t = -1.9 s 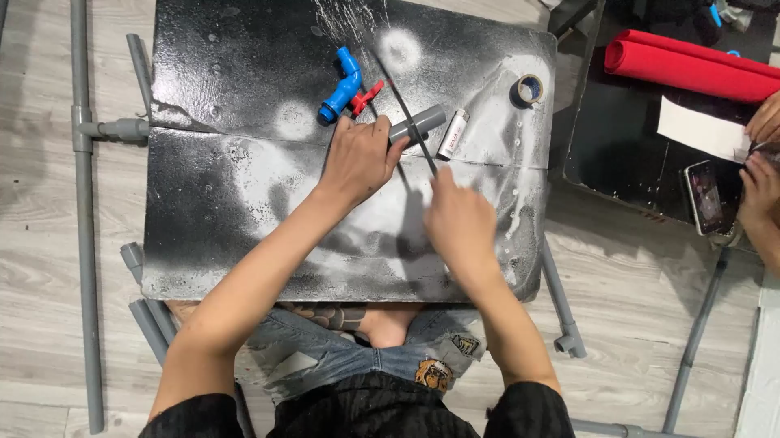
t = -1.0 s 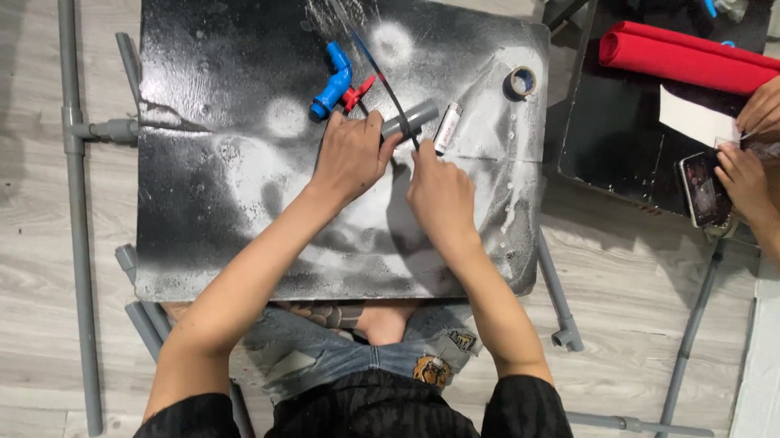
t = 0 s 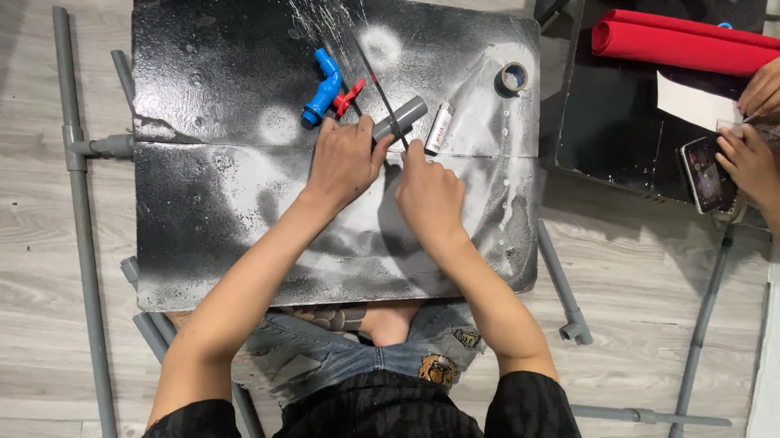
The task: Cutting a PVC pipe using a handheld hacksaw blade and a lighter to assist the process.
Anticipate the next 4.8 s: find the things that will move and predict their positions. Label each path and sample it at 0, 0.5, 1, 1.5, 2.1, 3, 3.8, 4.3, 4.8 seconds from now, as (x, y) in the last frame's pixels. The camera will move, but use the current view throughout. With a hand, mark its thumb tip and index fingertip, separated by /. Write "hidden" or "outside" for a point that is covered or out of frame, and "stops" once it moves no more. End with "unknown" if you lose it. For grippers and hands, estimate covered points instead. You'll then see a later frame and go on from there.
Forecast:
hacksaw blade: (375, 79) (374, 87) (391, 117) (402, 131) (392, 116) (379, 81) (450, 59) (446, 54) (412, 107)
short gray PVC pipe: (399, 119) (401, 121) (401, 123) (401, 123) (401, 122) (404, 123) (398, 117) (405, 128) (382, 123)
left hand: (393, 137)/(368, 135) (392, 138)/(370, 134) (393, 139)/(370, 137) (392, 138)/(370, 137) (393, 139)/(371, 138) (398, 143)/(374, 144) (388, 136)/(377, 144) (395, 134)/(394, 109) (383, 132)/(374, 116)
right hand: (408, 158)/(414, 164) (415, 164)/(422, 174) (432, 193)/(440, 199) (447, 208)/(450, 218) (433, 199)/(438, 204) (412, 161)/(422, 168) (448, 140)/(432, 159) (451, 132)/(431, 122) (440, 194)/(439, 209)

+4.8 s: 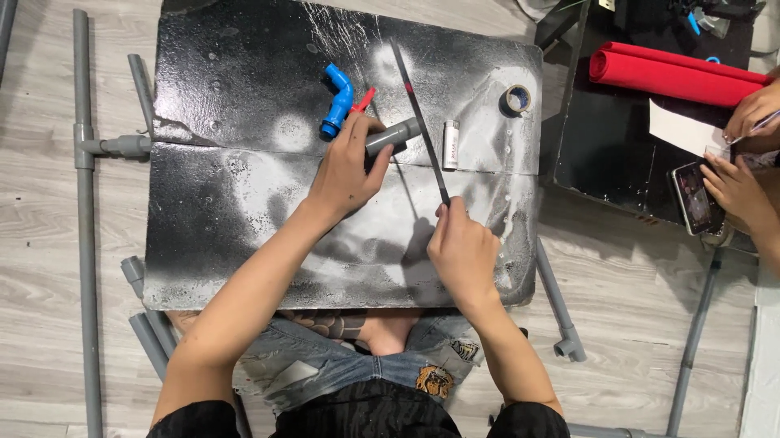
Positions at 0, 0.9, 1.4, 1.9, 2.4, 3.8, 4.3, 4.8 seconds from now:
hacksaw blade: (420, 123) (409, 146) (405, 129) (403, 124) (401, 129) (391, 111) (394, 111) (401, 120)
short gray PVC pipe: (391, 136) (401, 140) (406, 150) (408, 150) (408, 156) (407, 156) (410, 162) (412, 161)
left hand: (392, 145)/(384, 129) (386, 135)/(375, 153) (390, 148)/(379, 159) (389, 152)/(379, 162) (390, 155)/(380, 166) (389, 157)/(379, 168) (392, 162)/(381, 171) (392, 163)/(382, 170)
right hand: (445, 207)/(443, 222) (435, 229)/(436, 248) (430, 213)/(434, 226) (432, 204)/(433, 216) (431, 219)/(436, 223) (418, 181)/(422, 192) (420, 183)/(425, 195) (421, 202)/(429, 204)

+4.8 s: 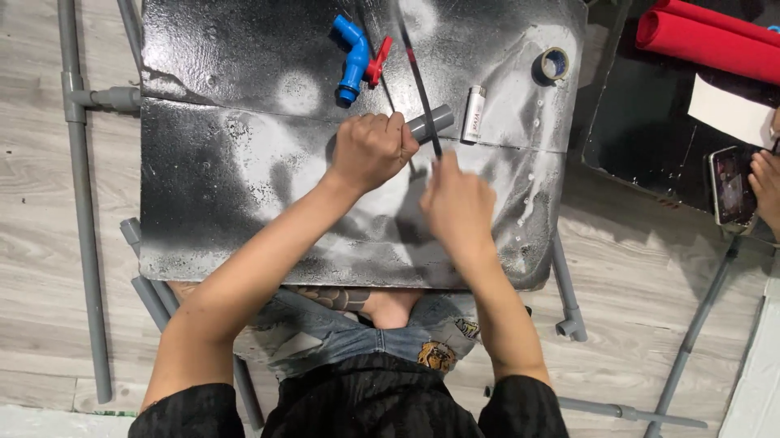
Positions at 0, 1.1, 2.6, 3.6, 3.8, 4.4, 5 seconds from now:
hacksaw blade: (417, 77) (423, 86) (413, 75) (419, 97) (416, 87) (435, 133) (434, 139)
left hand: (404, 126)/(392, 134) (404, 101)/(388, 120) (396, 112)/(386, 125) (398, 114)/(385, 130) (395, 111)/(384, 127) (395, 107)/(383, 125) (393, 113)/(383, 127)
right hand: (433, 172)/(441, 175) (434, 164)/(437, 184) (434, 153)/(440, 172) (441, 178)/(445, 197) (436, 169)/(438, 190) (460, 227)/(467, 245) (462, 229)/(471, 252)

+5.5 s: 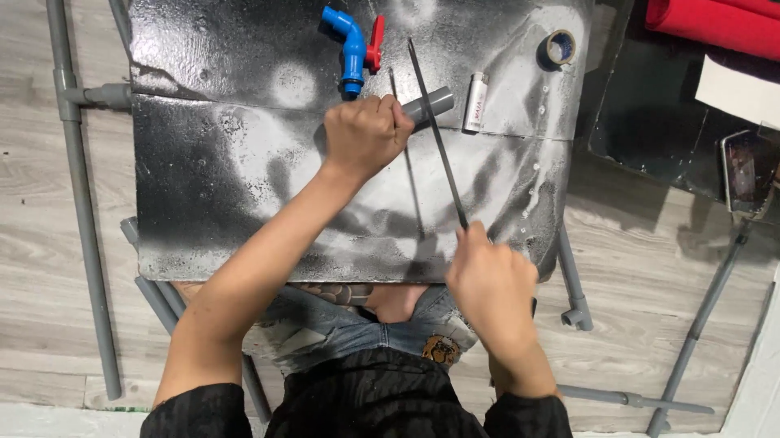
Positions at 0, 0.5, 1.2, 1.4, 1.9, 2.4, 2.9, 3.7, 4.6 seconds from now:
hacksaw blade: (439, 135) (438, 130) (437, 121) (420, 67) (419, 67) (416, 58) (420, 75) (435, 116) (420, 63)
right hand: (464, 230)/(466, 256) (458, 227)/(470, 251) (457, 216)/(467, 242) (436, 143)/(445, 162) (432, 146)/(442, 163) (433, 141)/(440, 158) (439, 161)/(444, 179) (456, 208)/(465, 228) (433, 140)/(440, 156)

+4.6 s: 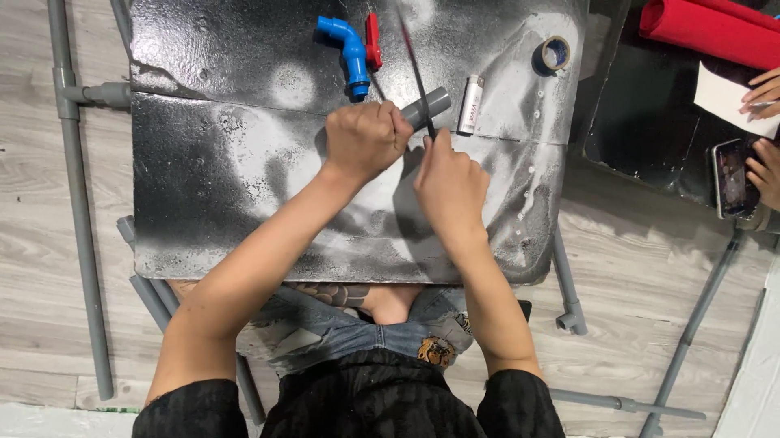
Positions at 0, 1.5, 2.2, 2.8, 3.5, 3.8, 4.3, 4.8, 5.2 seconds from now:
hacksaw blade: (414, 64) (431, 109) (434, 129) (434, 124) (427, 67) (465, 57) (453, 57) (460, 51) (505, 28)
short gray PVC pipe: (423, 109) (432, 117) (426, 112) (427, 110) (424, 108) (420, 114) (421, 117) (417, 94) (415, 97)
left hand: (396, 113)/(385, 122) (402, 117)/(391, 127) (396, 113)/(386, 123) (395, 109)/(384, 123) (403, 105)/(382, 122) (403, 101)/(383, 115) (402, 99)/(382, 114) (402, 88)/(382, 93) (400, 85)/(384, 90)
right hand: (428, 141)/(435, 157) (457, 210)/(463, 226) (453, 231)/(465, 247) (459, 224)/(468, 246) (454, 144)/(446, 175) (469, 129)/(454, 152) (462, 131)/(446, 155) (462, 140)/(443, 149) (509, 127)/(493, 113)

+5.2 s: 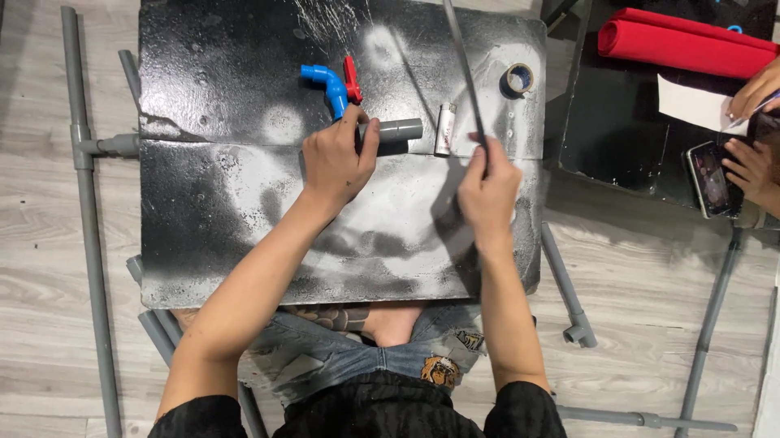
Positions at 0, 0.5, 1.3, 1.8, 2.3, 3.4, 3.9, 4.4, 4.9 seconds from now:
hacksaw blade: (464, 68) (484, 79) (473, 94) (476, 82) (427, 69) outside (355, 3) (409, 29) (454, 63)
white lighter: (445, 130) (445, 130) (445, 130) (445, 130) (445, 130) (460, 117) (454, 95) (467, 80) (467, 100)
left hand: (378, 120)/(366, 126) (375, 120)/(365, 128) (377, 122)/(368, 130) (380, 126)/(366, 123) (359, 124)/(374, 122) (289, 79)/(318, 75) (322, 89)/(340, 87) (336, 112)/(345, 120) (352, 119)/(365, 129)
right hand: (479, 150)/(463, 139) (491, 158)/(486, 175) (485, 170)/(479, 189) (475, 169)/(464, 183) (425, 152)/(410, 152) (459, 128)/(473, 124) (465, 105)/(466, 90) (463, 87)/(461, 79) (486, 78)/(451, 114)

